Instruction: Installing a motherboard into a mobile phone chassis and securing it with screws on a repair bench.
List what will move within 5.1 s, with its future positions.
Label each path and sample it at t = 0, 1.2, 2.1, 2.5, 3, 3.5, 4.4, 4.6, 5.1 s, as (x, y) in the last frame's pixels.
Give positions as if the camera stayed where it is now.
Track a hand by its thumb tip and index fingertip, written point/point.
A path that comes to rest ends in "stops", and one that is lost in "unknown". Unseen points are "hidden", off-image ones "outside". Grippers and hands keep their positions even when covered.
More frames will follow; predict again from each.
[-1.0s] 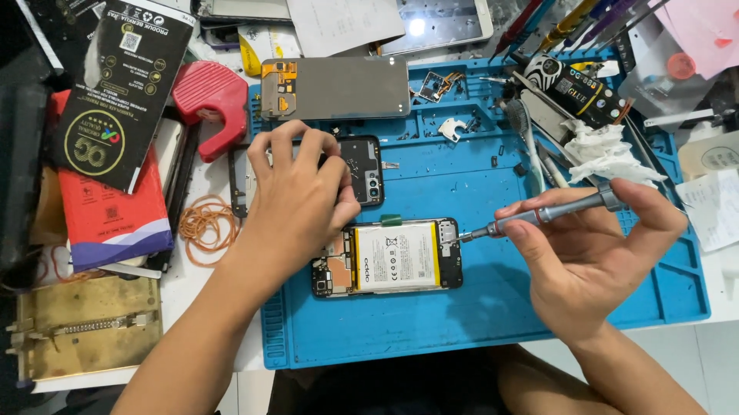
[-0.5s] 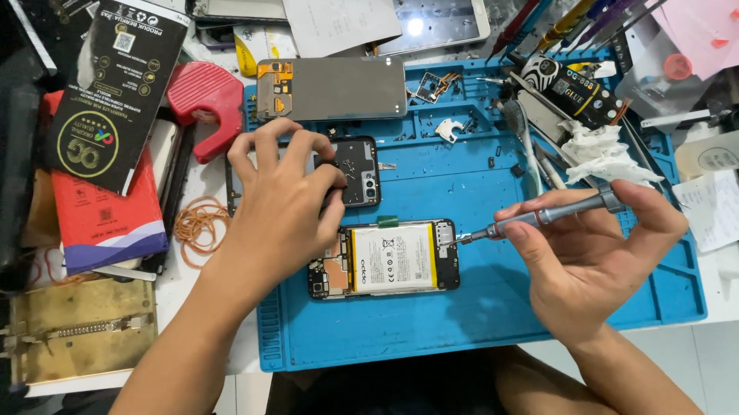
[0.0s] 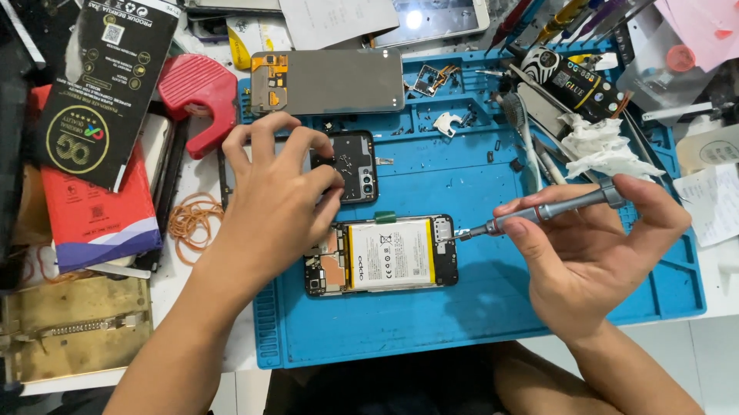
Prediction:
gray precision screwdriver: (545, 211) (536, 217) (536, 219) (553, 227) (549, 251) (533, 251) (499, 264) (491, 271) (481, 293)
left hand: (340, 189)/(330, 189) (343, 190)/(334, 191) (343, 188)/(331, 188) (394, 236)/(389, 232) (423, 262)/(427, 253) (421, 262)/(429, 248) (432, 280)/(433, 259) (430, 279)/(430, 258) (423, 297)/(420, 248)
right hand: (514, 217)/(610, 187) (508, 219)/(595, 203) (509, 222)/(597, 206) (520, 229)/(623, 212) (521, 260)/(627, 244) (499, 257)/(604, 249) (489, 277)/(549, 251) (482, 282)/(522, 265) (460, 307)/(511, 302)

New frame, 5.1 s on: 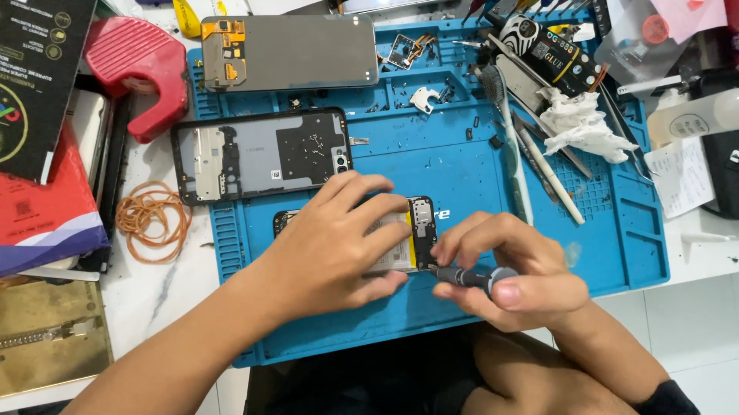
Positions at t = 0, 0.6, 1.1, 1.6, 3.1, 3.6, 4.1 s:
gray precision screwdriver: (468, 277) (474, 263) (480, 263) (472, 267) (472, 281) (474, 273) (482, 272)
left hand: (404, 281)/(400, 231) (397, 261)/(395, 219) stops
right hand: (445, 292)/(501, 286) (485, 277)/(507, 281) (489, 290)/(511, 276) (443, 297)/(496, 286) (486, 297)/(428, 256) (492, 320)/(469, 266) (465, 288)/(521, 284)

